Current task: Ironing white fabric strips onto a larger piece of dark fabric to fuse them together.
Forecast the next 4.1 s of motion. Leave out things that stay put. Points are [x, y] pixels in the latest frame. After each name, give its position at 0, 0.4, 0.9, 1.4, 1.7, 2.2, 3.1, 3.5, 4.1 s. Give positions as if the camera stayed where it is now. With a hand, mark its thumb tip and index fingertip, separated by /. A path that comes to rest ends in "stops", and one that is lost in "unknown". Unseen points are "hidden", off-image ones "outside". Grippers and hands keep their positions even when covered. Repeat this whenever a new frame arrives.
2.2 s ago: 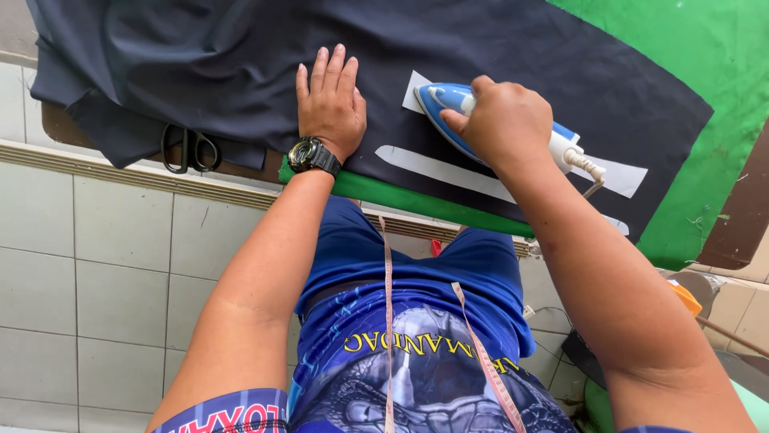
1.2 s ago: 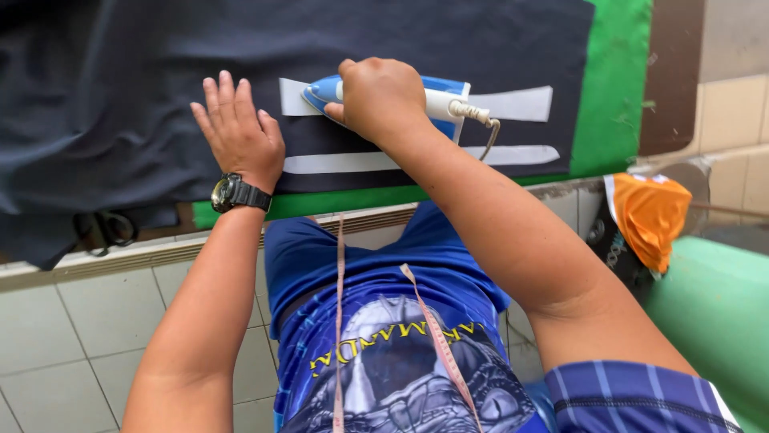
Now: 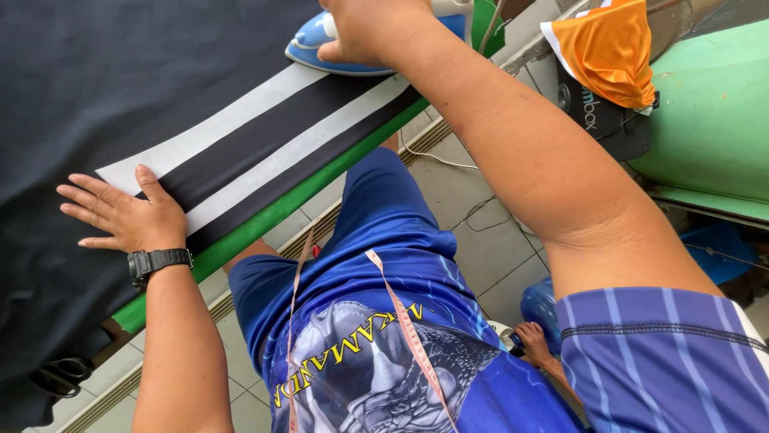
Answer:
blue and white clothes iron: [345, 55] [343, 58] [279, 101] [396, 13] [393, 18] [314, 72] [156, 163] [143, 169] [134, 172]
left hand: [136, 166]/[69, 179] [123, 174]/[60, 190] [125, 177]/[61, 192] [122, 180]/[55, 194] [93, 202]/[30, 217] [76, 234]/[18, 236] [69, 247]/[9, 251] [73, 246]/[23, 245] [68, 248]/[19, 247]

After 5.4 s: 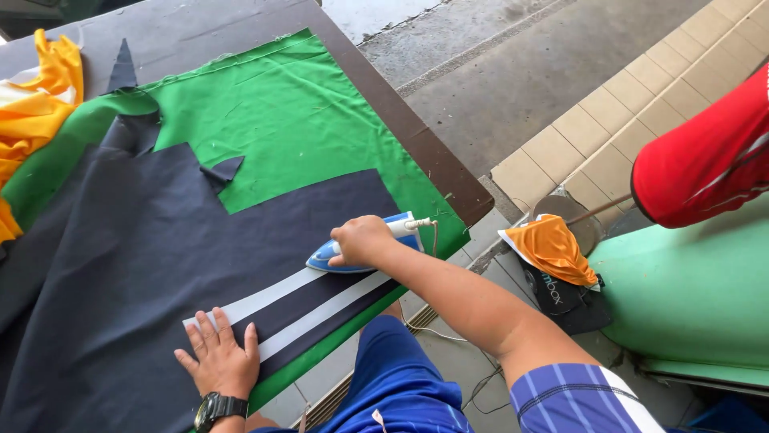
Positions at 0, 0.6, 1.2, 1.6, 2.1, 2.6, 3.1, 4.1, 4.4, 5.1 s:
blue and white clothes iron: [367, 248] [394, 232] [336, 262] [280, 292] [230, 307] [256, 307] [219, 321] [376, 250] [409, 236] [307, 279]
left hand: [251, 327]/[214, 310] [232, 334]/[194, 321] [188, 375]/[145, 367] [170, 392]/[128, 394] [166, 394]/[126, 401] stops
right hand: [329, 263]/[341, 244] [357, 246]/[368, 227] [299, 280]/[308, 257] [240, 317]/[251, 288] [175, 337]/[196, 305] [210, 335]/[227, 304] [163, 353]/[185, 322] [344, 260]/[352, 235] [376, 245]/[387, 219] [272, 302]/[281, 273]

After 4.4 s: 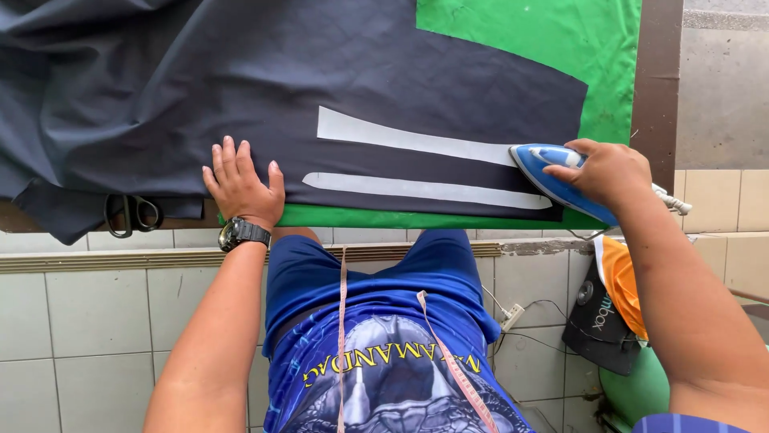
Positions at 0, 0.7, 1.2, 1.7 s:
blue and white clothes iron: [583, 183] [455, 151] [365, 135] [350, 129]
right hand: [543, 167]/[568, 148] [411, 148]/[431, 126] [309, 134]/[334, 116] [295, 126]/[324, 114]

